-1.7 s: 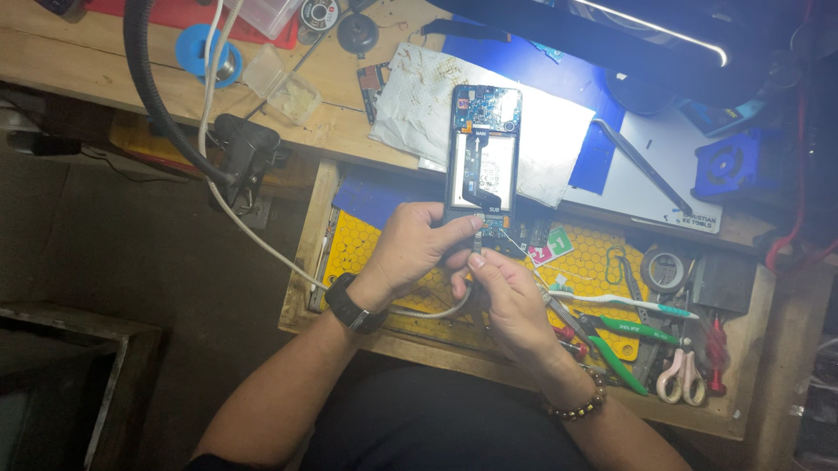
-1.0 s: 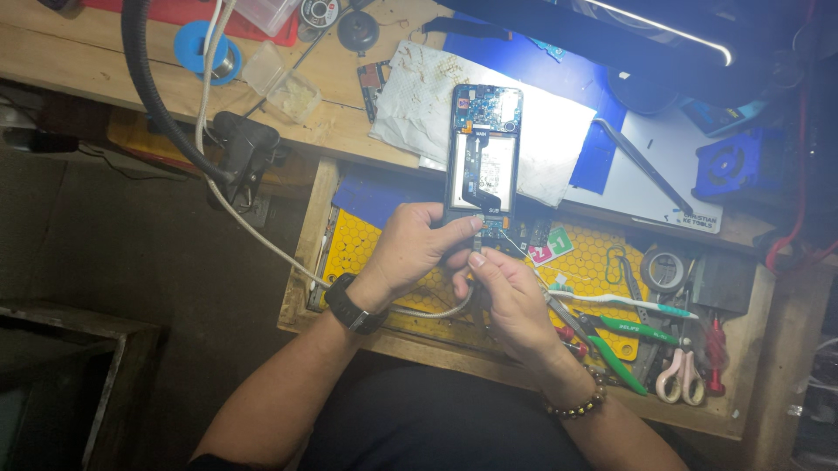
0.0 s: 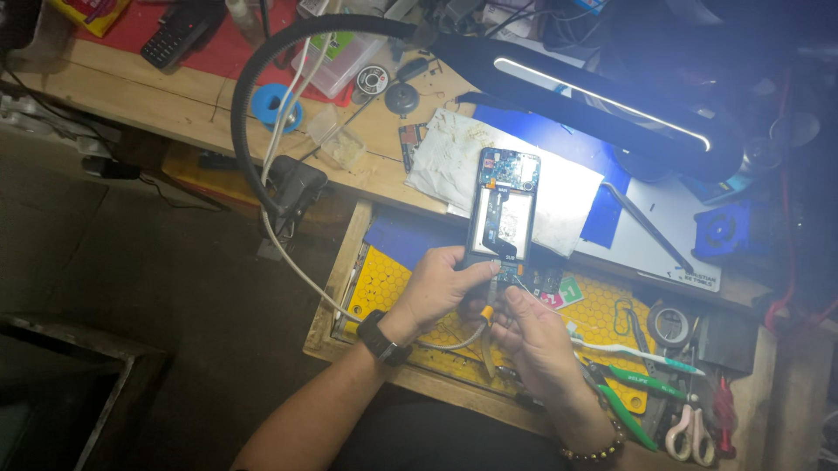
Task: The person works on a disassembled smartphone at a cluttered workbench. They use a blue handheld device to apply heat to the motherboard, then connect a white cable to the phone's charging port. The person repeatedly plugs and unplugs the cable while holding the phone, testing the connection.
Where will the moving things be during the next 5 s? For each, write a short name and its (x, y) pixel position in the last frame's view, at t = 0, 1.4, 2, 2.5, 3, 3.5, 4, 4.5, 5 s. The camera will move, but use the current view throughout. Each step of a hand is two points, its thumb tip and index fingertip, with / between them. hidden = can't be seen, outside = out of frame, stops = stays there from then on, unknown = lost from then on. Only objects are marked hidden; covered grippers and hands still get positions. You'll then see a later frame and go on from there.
left hand: (495, 266)/(498, 272) (492, 270)/(501, 255) stops
right hand: (515, 292)/(487, 291) (529, 278)/(528, 266) (525, 278)/(522, 271) (527, 275)/(521, 270) (522, 275)/(524, 260) (517, 275)/(518, 262) (501, 281)/(498, 274) stops

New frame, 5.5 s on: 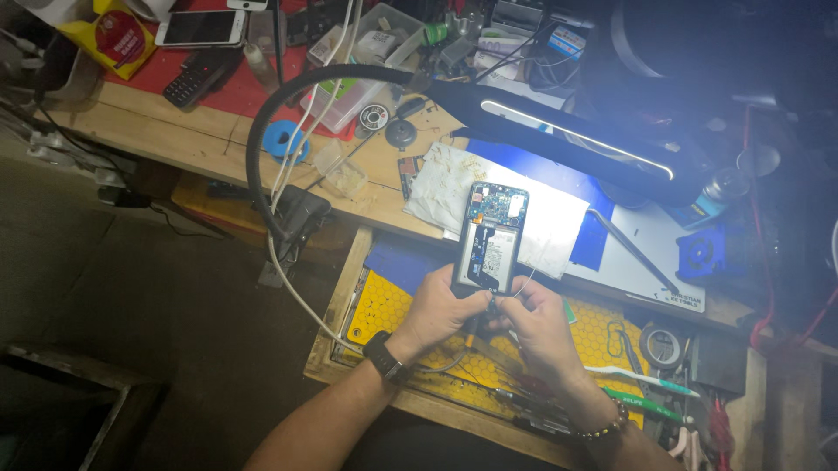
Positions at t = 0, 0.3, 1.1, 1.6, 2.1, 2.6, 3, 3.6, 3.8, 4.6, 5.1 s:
disassembled smartphone: (490, 239) (490, 240) (491, 242) (491, 242) (491, 240) (491, 241) (492, 242) (492, 241) (492, 242) (480, 246) (458, 229)
left hand: (489, 292)/(492, 280) (489, 293)/(492, 281) (490, 295)/(492, 283) (489, 295)/(492, 284) (489, 294)/(493, 281) (487, 296)/(492, 280) (488, 295)/(493, 279) (487, 296)/(492, 281) (485, 294)/(490, 276) (513, 269)/(466, 208) (430, 222)/(479, 204)
right hand: (495, 299)/(490, 295) (495, 299)/(491, 297) (494, 301)/(492, 300) (495, 299)/(494, 299) (496, 300)/(495, 299) (495, 298)/(490, 301) (495, 297)/(490, 301) (496, 297)/(490, 299) (497, 299)/(489, 300) (478, 328)/(476, 310) (462, 351)/(475, 313)

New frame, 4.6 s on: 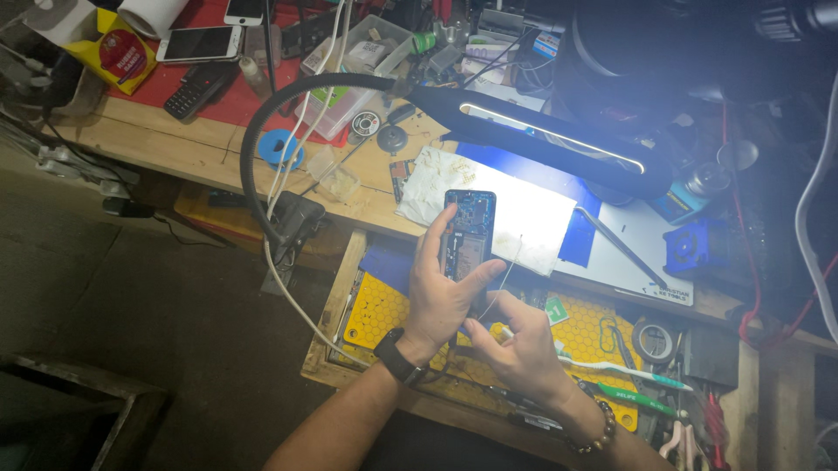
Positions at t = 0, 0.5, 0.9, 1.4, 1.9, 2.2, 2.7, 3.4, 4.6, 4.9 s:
disassembled smartphone: (467, 243) (445, 227) (428, 221) (432, 228) (437, 231) (442, 233) (445, 236) (484, 233) (503, 226) (499, 230)
left hand: (499, 265)/(454, 206) (417, 220)/(466, 203) (387, 214)/(454, 204) (390, 219)/(458, 208) (399, 218)/(460, 234) (405, 219)/(464, 239) (410, 221)/(471, 233) (510, 252)/(477, 188) (500, 286)/(485, 228) (497, 284)/(481, 229)
right hand: (469, 324)/(467, 306) (453, 347)/(466, 309) (458, 334)/(470, 301) (454, 339)/(467, 301) (453, 339)/(465, 301) (454, 340)/(465, 301) (454, 343)/(465, 304) (478, 323)/(489, 279) (507, 290)/(500, 279) (506, 289)/(498, 278)

